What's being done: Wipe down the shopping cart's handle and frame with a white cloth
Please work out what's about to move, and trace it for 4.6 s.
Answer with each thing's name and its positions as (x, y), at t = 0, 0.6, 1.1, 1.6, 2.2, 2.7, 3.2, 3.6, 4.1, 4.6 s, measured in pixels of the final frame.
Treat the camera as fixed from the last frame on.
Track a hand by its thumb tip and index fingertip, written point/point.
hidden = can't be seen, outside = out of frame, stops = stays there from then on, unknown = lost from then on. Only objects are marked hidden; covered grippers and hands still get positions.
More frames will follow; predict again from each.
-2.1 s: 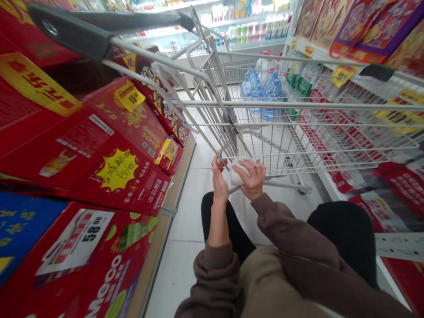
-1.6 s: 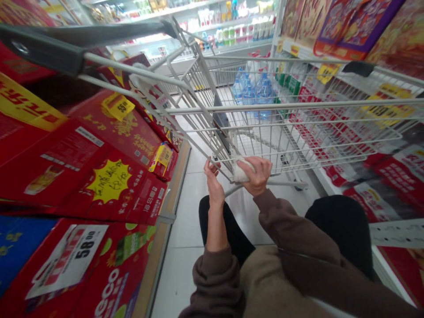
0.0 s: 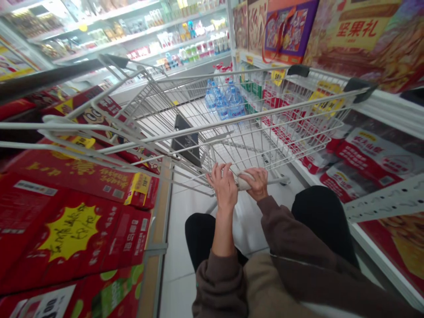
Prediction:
white cloth: (244, 181) (252, 174) (260, 172) (263, 174) (276, 177) (288, 177) (297, 174) (300, 172) (316, 168) (315, 165)
metal wire shopping cart: (215, 137) (215, 138) (212, 137) (211, 137) (218, 135) (217, 134) (222, 134) (218, 134) (224, 132) (222, 131)
left hand: (228, 171)/(231, 163) (232, 171)/(230, 162) (237, 166)/(237, 162) (257, 166)/(257, 157) (270, 168)/(267, 158) (271, 164)/(269, 158) (277, 166)/(266, 154) (291, 167)/(292, 153) stops
right hand: (244, 177)/(239, 174) (250, 174)/(246, 170) (258, 171)/(254, 167) (261, 171)/(258, 168) (270, 176)/(270, 171) (284, 173)/(282, 169) (293, 169)/(292, 165) (299, 171)/(298, 164) (313, 169)/(315, 161) (310, 169)/(318, 159)

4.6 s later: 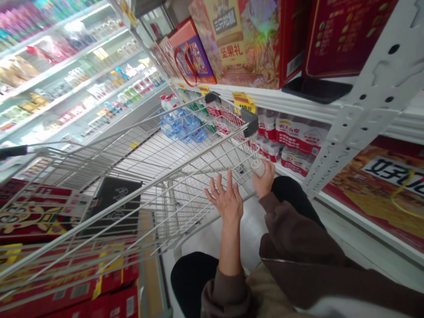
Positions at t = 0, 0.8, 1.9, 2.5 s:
white cloth: (260, 167) (203, 162) hidden (21, 257)
metal wire shopping cart: (156, 181) (132, 204) (62, 265) (51, 283)
left hand: (234, 184)/(229, 171) (60, 245)/(74, 228) outside outside
right hand: (258, 172)/(259, 161) (210, 169)/(191, 159) unknown

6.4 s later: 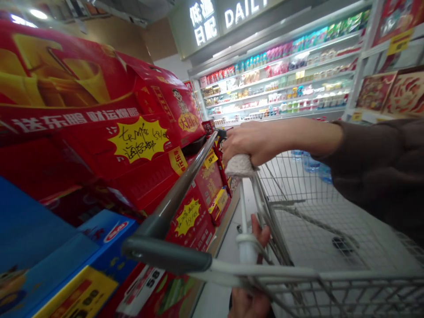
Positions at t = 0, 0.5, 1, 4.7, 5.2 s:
white cloth: hidden (250, 165) (264, 197) (255, 163) (272, 198)
metal wire shopping cart: hidden (302, 224) (317, 230) (314, 211) (329, 209)

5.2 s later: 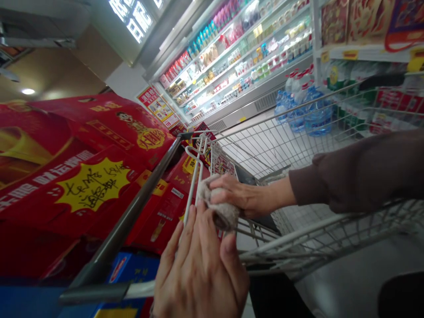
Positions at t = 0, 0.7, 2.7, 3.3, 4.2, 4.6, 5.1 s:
white cloth: (219, 205) (251, 245) outside hidden hidden hidden hidden
metal wire shopping cart: (262, 203) (270, 219) hidden hidden outside hidden (382, 180)
left hand: (228, 240)/(207, 202) outside/(184, 202) unknown
right hand: (232, 214)/(214, 208) (265, 224)/(234, 260) (420, 174)/outside unknown

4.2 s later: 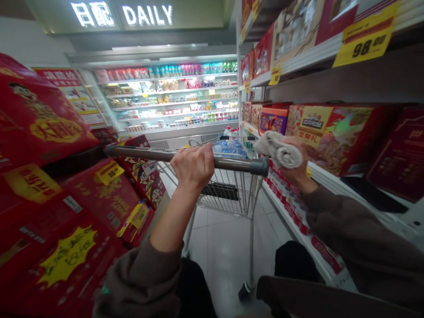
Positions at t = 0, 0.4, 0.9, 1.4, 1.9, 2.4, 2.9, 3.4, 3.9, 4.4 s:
white cloth: (279, 150) (272, 156) (275, 152) (248, 146) (294, 128) (259, 133) (221, 139) (262, 132) (241, 133) (264, 135)
metal wire shopping cart: (219, 178) (230, 172) (214, 170) (206, 167) (205, 164) (206, 169) (208, 171) (206, 170) (214, 168) (209, 168)
left hand: (210, 146)/(209, 161) (241, 145)/(230, 155) (196, 144)/(187, 154) (199, 138)/(194, 150) (197, 137)/(190, 149) (205, 140)/(196, 155) (204, 140)/(195, 153) (199, 141)/(193, 156) (201, 147)/(194, 155) (155, 164)/(141, 168)
right hand: (276, 156)/(285, 143) (267, 174)/(258, 157) (273, 169)/(266, 148) (244, 154)/(243, 139) (296, 113)/(304, 99) (245, 149)/(254, 121) (232, 149)/(213, 134) (264, 142)/(252, 128) (252, 139)/(239, 133) (256, 126)/(262, 124)

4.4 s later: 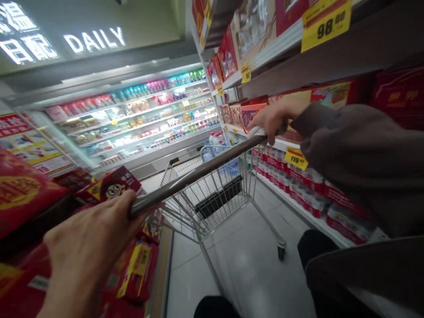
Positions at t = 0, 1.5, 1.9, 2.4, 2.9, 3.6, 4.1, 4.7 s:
white cloth: (258, 133) (237, 153) (209, 155) (234, 149) (222, 154) (238, 143) (230, 152) (257, 140)
metal wire shopping cart: (212, 185) (216, 184) (210, 191) (209, 192) (207, 194) (212, 184) (224, 171) (229, 170)
left hand: (147, 204)/(129, 214) (180, 187)/(171, 197) (182, 184)/(177, 184) (187, 205)/(152, 162) (84, 229)/(129, 173) (142, 193)/(170, 160) (180, 185)/(191, 155) (250, 159)/(228, 139)
right hand: (248, 125)/(252, 122) (238, 161)/(230, 148) (221, 164)/(203, 156) (236, 162)/(223, 141) (227, 165)/(212, 146) (232, 155)/(236, 137) (226, 165)/(222, 154) (257, 150)/(255, 130)

